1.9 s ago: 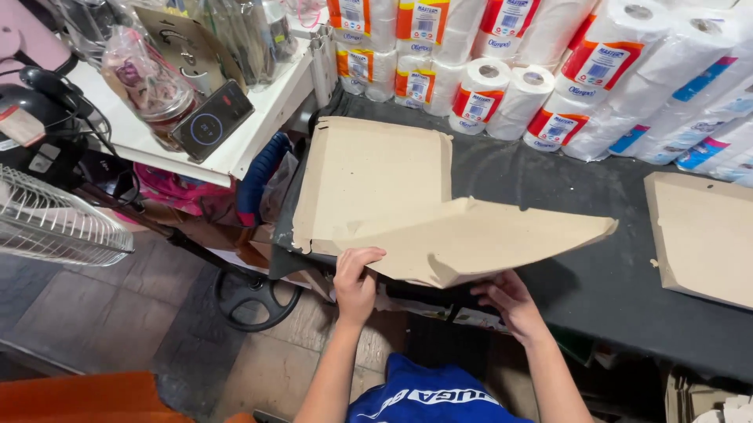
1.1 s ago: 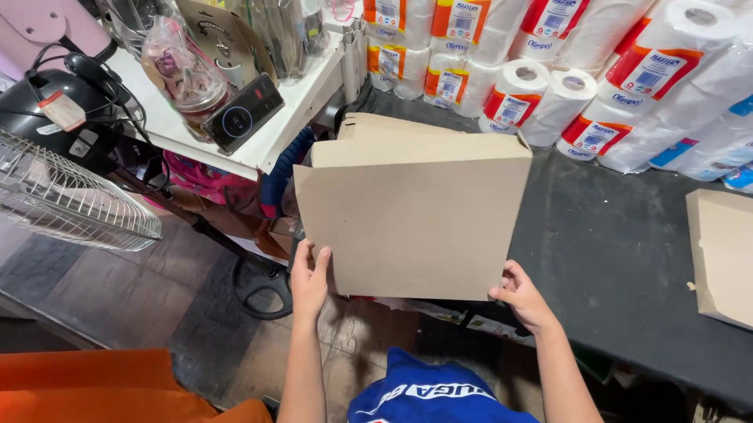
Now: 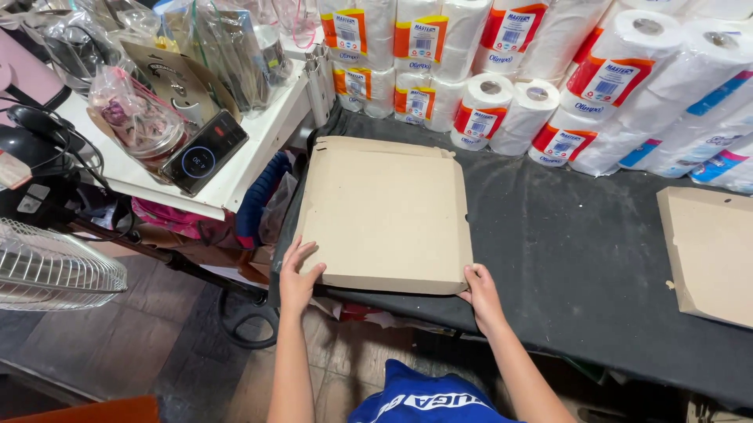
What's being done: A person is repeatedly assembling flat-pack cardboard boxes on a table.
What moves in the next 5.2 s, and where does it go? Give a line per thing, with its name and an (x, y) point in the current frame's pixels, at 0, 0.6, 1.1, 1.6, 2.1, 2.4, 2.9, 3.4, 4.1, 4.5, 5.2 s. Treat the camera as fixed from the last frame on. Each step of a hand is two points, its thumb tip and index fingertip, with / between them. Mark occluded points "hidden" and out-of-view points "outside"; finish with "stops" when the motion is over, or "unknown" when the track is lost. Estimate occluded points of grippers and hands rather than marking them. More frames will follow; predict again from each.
brown cardboard pizza box blank: (386, 217) (380, 212) (380, 210) (381, 209) (380, 210) (379, 210) (377, 212) (378, 210) (367, 204) stops
left hand: (325, 265)/(315, 243) (319, 245)/(311, 237) (339, 246)/(330, 229) (344, 252)/(332, 235) (398, 231)/(381, 205) (412, 210)/(396, 187) (406, 213)/(395, 190) (426, 261)/(422, 237) (454, 303)/(459, 287) (507, 302)/(509, 287) (623, 318)/(627, 305)
right hand: (467, 267)/(464, 268) (447, 267)/(458, 259) (444, 261)/(458, 252) (448, 269)/(460, 251) (445, 279)/(452, 261) (447, 287)/(450, 266) (447, 286)/(447, 265) (449, 284)/(449, 264) (470, 290)/(480, 267) (519, 301)/(531, 280) (670, 302)/(711, 293)

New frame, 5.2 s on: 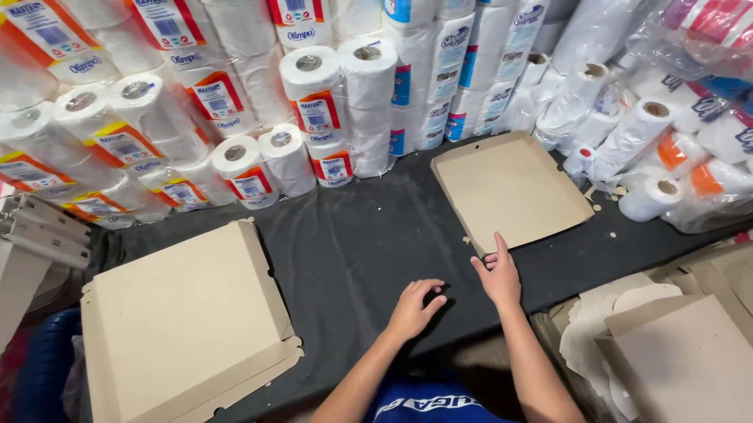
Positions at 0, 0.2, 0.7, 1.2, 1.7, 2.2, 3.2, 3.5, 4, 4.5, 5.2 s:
brown cardboard pizza box blank: (511, 192) (511, 192) (484, 214) (410, 244) (308, 281) (261, 310) (276, 316) (276, 310) (295, 310) (302, 307) (319, 309)
left hand: (444, 298)/(444, 283) (453, 294)/(453, 280) (436, 298)/(437, 281) (376, 322)/(390, 300) (322, 355)/(322, 364) (310, 383)/(310, 390) (286, 402)/(279, 393) (274, 397)/(271, 400) (297, 415)/(291, 403) (296, 402)/(297, 406) (273, 385)/(267, 373)
right hand: (474, 258)/(496, 234) (470, 258)/(478, 254) (456, 287)/(464, 287) (410, 329)/(412, 336) (358, 365)/(360, 363) (341, 369)/(361, 331) (374, 348)/(372, 337) (356, 354)/(355, 348) (337, 372)/(338, 369) (319, 386)/(340, 355) (385, 356)/(386, 331)

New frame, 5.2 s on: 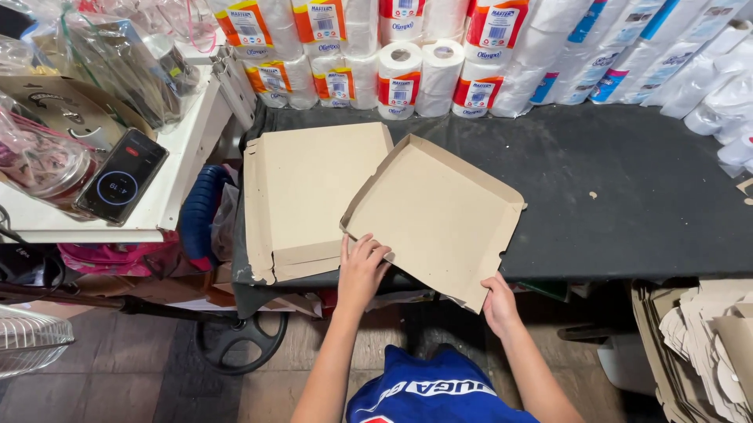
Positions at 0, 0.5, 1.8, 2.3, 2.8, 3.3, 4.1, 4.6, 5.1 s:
brown cardboard pizza box blank: (434, 220) (436, 210) (440, 210) (417, 199) (434, 208) (450, 208) (472, 227) (490, 239) (494, 220)
left hand: (389, 265)/(388, 252) (424, 275)/(419, 275) (404, 278)/(404, 258) (405, 265)/(399, 263) (428, 285)/(428, 276) (420, 287)/(420, 294) (420, 269)/(427, 261) (393, 270)/(415, 250) (382, 283)/(394, 273)
right hand: (481, 279)/(484, 261) (446, 289)/(438, 268) (468, 267)/(469, 255) (488, 275)/(456, 252) (460, 271)/(456, 265) (499, 256)/(489, 253) (520, 268)/(520, 250) (560, 267)/(550, 242) (509, 234)/(512, 201)

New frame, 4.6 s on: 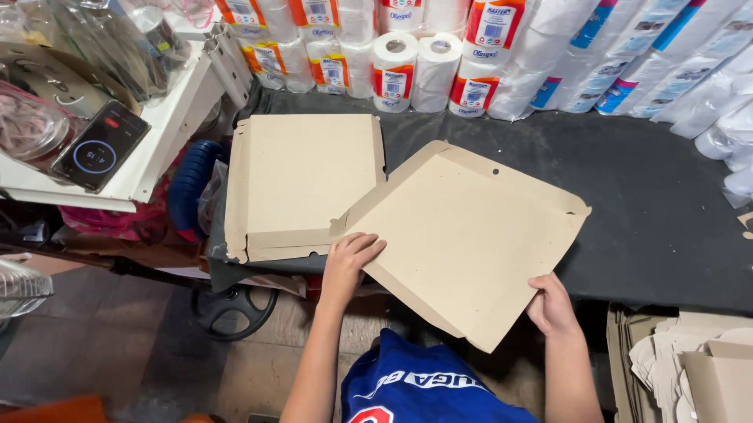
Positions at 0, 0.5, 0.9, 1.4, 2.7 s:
brown cardboard pizza box blank: (462, 241) (462, 223) (371, 205) (324, 202) (307, 185)
left hand: (362, 261)/(384, 244) (339, 273)/(352, 264) (313, 286)/(314, 283) (273, 249)/(259, 245) (265, 215)/(259, 202)
right hand: (531, 277)/(526, 250) (479, 238)/(488, 205) (454, 235)/(449, 210) (412, 227)/(413, 219) (373, 224)/(391, 210)

